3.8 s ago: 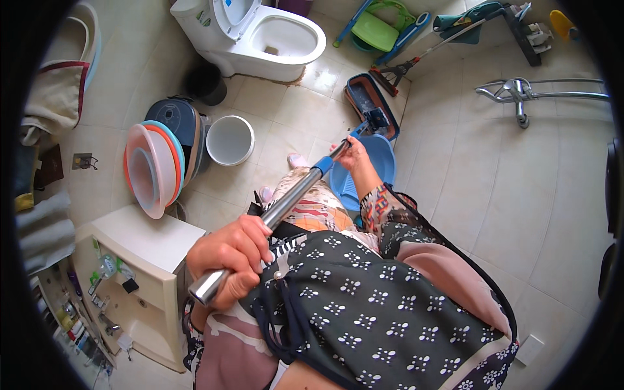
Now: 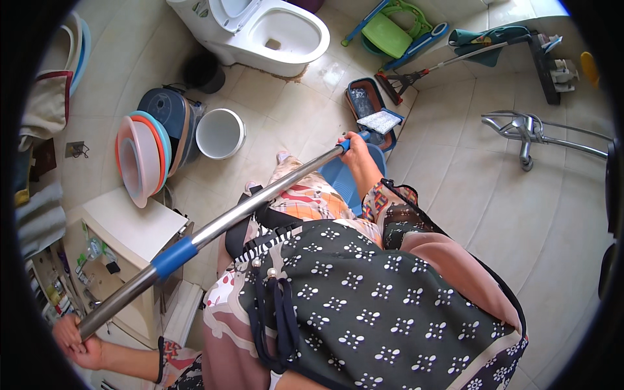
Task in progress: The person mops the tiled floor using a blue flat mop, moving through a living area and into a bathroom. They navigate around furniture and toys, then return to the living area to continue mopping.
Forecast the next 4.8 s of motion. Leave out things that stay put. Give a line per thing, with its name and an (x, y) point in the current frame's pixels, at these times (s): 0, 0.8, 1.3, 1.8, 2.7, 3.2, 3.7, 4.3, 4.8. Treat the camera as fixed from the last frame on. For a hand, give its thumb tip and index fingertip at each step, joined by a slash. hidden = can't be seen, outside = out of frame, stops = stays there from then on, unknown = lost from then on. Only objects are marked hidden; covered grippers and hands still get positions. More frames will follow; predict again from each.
blue flat mop with steel handle: (317, 163) (282, 177) (319, 186) (291, 175) (252, 238) (224, 257) (201, 250) (195, 235) (209, 281)
right hand: (345, 134)/(345, 136) (320, 145)/(322, 146) (359, 136)/(361, 140) (357, 135)/(360, 138) (294, 180)/(297, 178) (243, 210)/(245, 210) (224, 203)/(226, 203) (225, 200)/(228, 202) (208, 277)/(209, 279)

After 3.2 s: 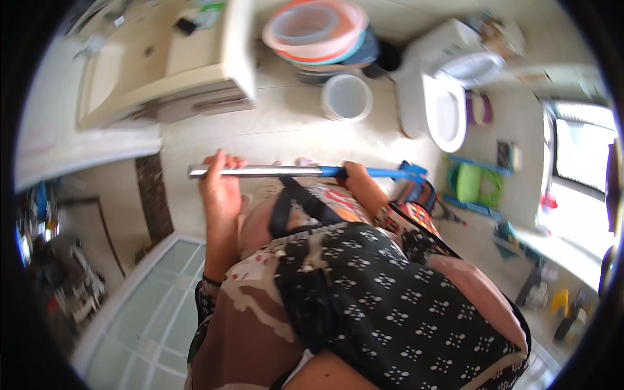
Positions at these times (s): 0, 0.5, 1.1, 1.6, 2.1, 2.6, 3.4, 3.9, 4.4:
blue flat mop with steel handle: (327, 172) (325, 145) (360, 137) (274, 165) (129, 233) (91, 229) (63, 225) (51, 220) (46, 219)
left hand: (221, 153)/(220, 163) (295, 124)/(291, 129) (360, 158)/(357, 132) (198, 195)/(200, 187) (133, 264)/(136, 263) (114, 269)/(113, 265) (67, 256)/(66, 254) (57, 257)/(57, 256) (59, 266)/(59, 263)
right hand: (342, 161)/(343, 163) (336, 140)/(336, 142) (355, 143)/(354, 147) (281, 162)/(285, 166) (130, 230)/(132, 229) (91, 229)/(93, 227) (63, 226)/(62, 225) (50, 218)/(50, 219) (47, 222)/(46, 220)

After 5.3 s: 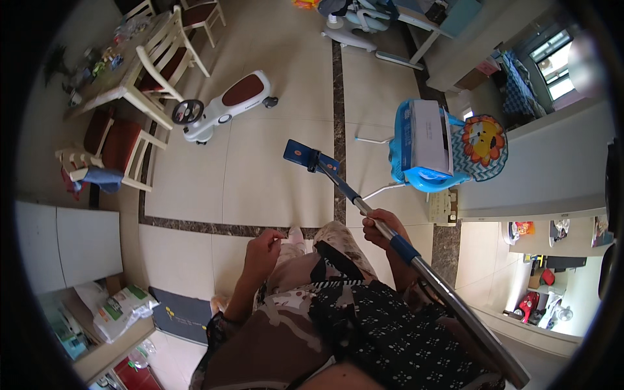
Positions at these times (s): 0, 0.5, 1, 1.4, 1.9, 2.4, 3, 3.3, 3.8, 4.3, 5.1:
blue flat mop with steel handle: (366, 210) (362, 123) (362, 76) (352, 52) outside outside outside outside outside outside outside
gray-blue swivel study chair with draped clothes: (356, 19) (356, 19) (356, 19) (356, 19) (356, 19) (356, 19) (356, 19) (356, 19) outside outside outside
left hand: (278, 242)/(279, 239) (269, 161)/(262, 171) (274, 81)/(279, 82) (285, 9)/(289, 8) outside outside outside outside outside stops
right hand: (372, 213)/(371, 220) (357, 117)/(360, 122) (355, 69)/(358, 73) (347, 43)/(347, 46) (329, 16)/(330, 18) outside outside outside outside outside outside

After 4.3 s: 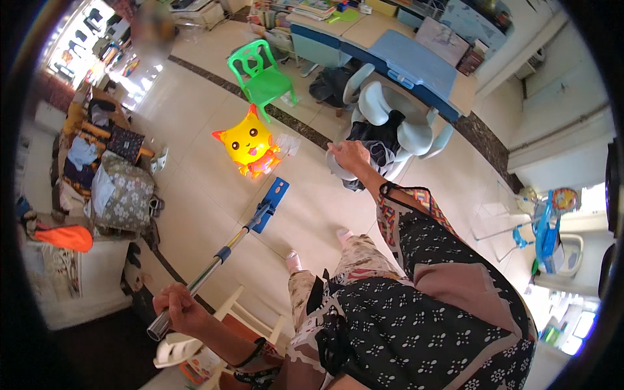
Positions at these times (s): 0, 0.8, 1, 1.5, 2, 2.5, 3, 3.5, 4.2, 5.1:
blue flat mop with steel handle: (224, 253) (202, 268) (210, 275) (215, 278) (187, 261) (188, 256) (252, 204) (384, 93) (379, 86) (332, 118)
gray-blue swivel study chair with draped clothes: (382, 132) (382, 177) (380, 189) (386, 226) (397, 255) (398, 265) (413, 264) stops
left hand: (173, 294)/(176, 309) (141, 261)/(142, 270) (149, 261)/(148, 270) (160, 252)/(156, 260) (131, 244)/(131, 250) (141, 252)/(136, 262) (189, 256)/(187, 251) (375, 117)/(371, 101) (378, 103)/(374, 100) (314, 90)/(300, 94)
right hand: (330, 146)/(342, 151) (431, 267)/(438, 258) (432, 288)/(441, 280) (411, 336)/(418, 339) (381, 354)/(387, 362) (354, 356)/(360, 364) (295, 187)/(287, 194) (382, 101)/(382, 105) (378, 88)/(383, 85) (333, 139)/(337, 141)

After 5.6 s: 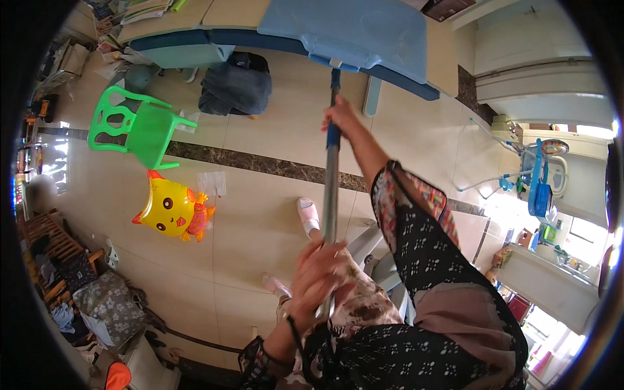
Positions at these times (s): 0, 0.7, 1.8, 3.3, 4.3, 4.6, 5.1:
blue flat mop with steel handle: (333, 138) (336, 169) (284, 192) (260, 337) (288, 110) (271, 159) (247, 307)
left hand: (355, 283)/(341, 279) (342, 312)/(334, 308) (287, 353)/(287, 347) outside (281, 189)/(269, 187) (286, 271)/(273, 270) outside
right hand: (324, 111)/(329, 104) (329, 143)/(331, 137) (296, 150)/(298, 140) (280, 267)/(280, 262) (302, 76)/(301, 83) (285, 123)/(291, 111) (266, 257)/(267, 236)

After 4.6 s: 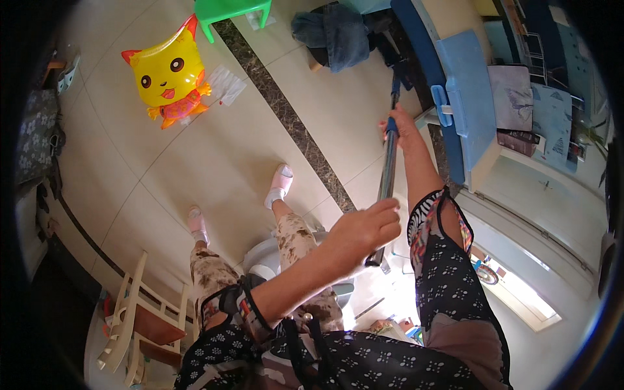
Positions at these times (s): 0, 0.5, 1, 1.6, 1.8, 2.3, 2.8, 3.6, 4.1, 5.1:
blue flat mop with steel handle: (392, 132) (275, 256) (333, 269) (430, 197) (398, 245) (353, 322) (413, 276) (213, 368) (332, 317) (353, 353)
left hand: (378, 240)/(388, 234) outside outside (438, 326)/(436, 326) outside outside (392, 381)/(403, 380) unknown
right hand: (390, 111)/(394, 105) (287, 203)/(296, 182) (315, 213)/(317, 201) (395, 151)/(398, 141) (355, 181)/(358, 169) (325, 242)/(324, 239) (389, 225)/(389, 226) (217, 279)/(224, 279) (327, 252)/(331, 245) (302, 279)/(304, 273)

